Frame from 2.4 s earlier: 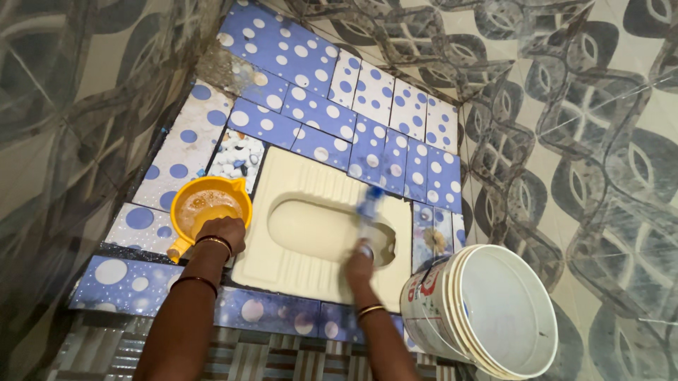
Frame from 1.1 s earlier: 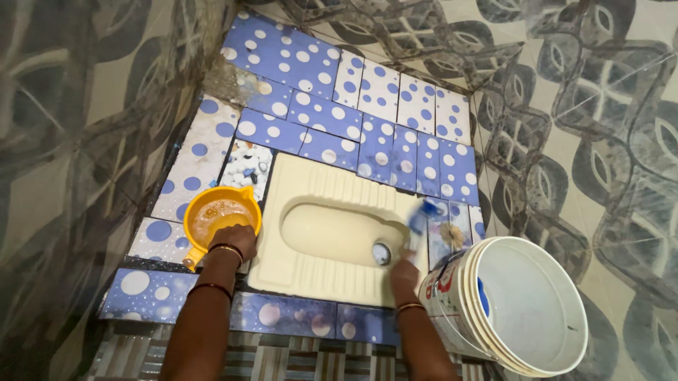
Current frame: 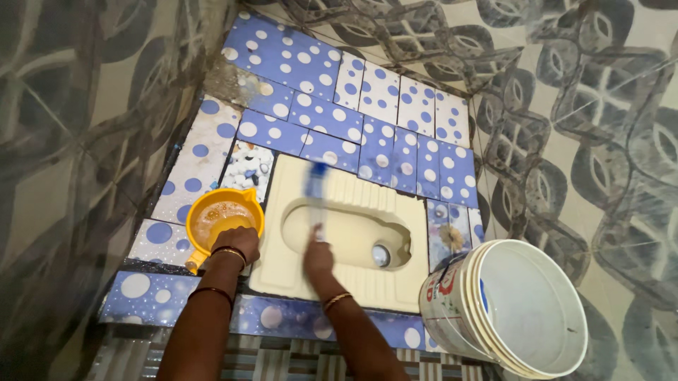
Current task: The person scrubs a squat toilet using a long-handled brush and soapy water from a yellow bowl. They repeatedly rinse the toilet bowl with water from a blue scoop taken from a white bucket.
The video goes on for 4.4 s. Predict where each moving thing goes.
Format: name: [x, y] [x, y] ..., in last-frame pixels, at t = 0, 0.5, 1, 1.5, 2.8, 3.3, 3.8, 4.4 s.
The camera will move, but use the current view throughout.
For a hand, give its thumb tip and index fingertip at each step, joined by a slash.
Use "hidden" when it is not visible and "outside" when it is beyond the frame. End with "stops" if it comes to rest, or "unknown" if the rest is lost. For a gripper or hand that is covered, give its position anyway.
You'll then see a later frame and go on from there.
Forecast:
long-handled toilet brush with blue bristles: [317, 215] [413, 246] [342, 217] [340, 224] [411, 245] [355, 221] [340, 222] [390, 238]
right hand: [313, 250]/[320, 224] [383, 253]/[405, 236] [344, 246]/[347, 222] [336, 253]/[346, 229] [398, 256]/[415, 245] [357, 253]/[360, 227] [344, 252]/[352, 230] [376, 251]/[392, 235]

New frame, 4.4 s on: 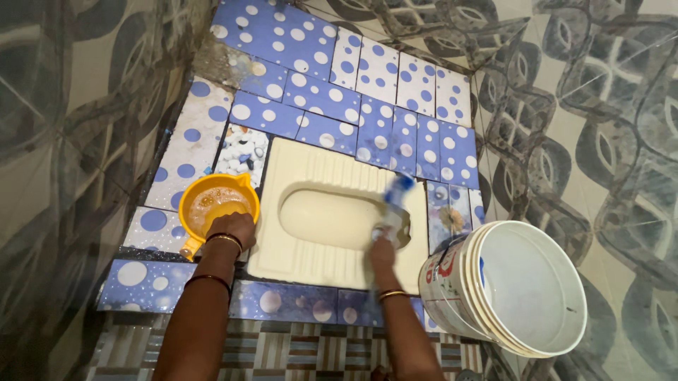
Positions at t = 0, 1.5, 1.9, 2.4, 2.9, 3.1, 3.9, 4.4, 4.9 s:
long-handled toilet brush with blue bristles: [389, 224] [393, 230] [335, 201] [346, 214] [416, 222] [367, 214] [371, 217] [387, 218] [309, 216]
right hand: [375, 237]/[391, 221] [382, 241]/[396, 222] [340, 233]/[341, 209] [342, 245]/[350, 218] [399, 236]/[419, 223] [359, 234]/[370, 219] [361, 232]/[376, 216] [377, 243]/[395, 220] [318, 246]/[316, 221]

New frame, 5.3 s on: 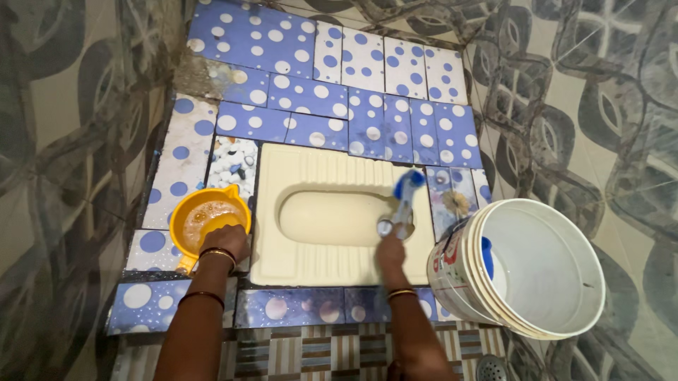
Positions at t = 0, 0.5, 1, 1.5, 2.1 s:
long-handled toilet brush with blue bristles: [399, 220] [350, 247] [293, 217] [364, 209] [378, 209]
right hand: [386, 240]/[405, 222] [347, 238]/[349, 232] [296, 202]/[301, 201] [365, 197]/[365, 197] [377, 192]/[383, 195]

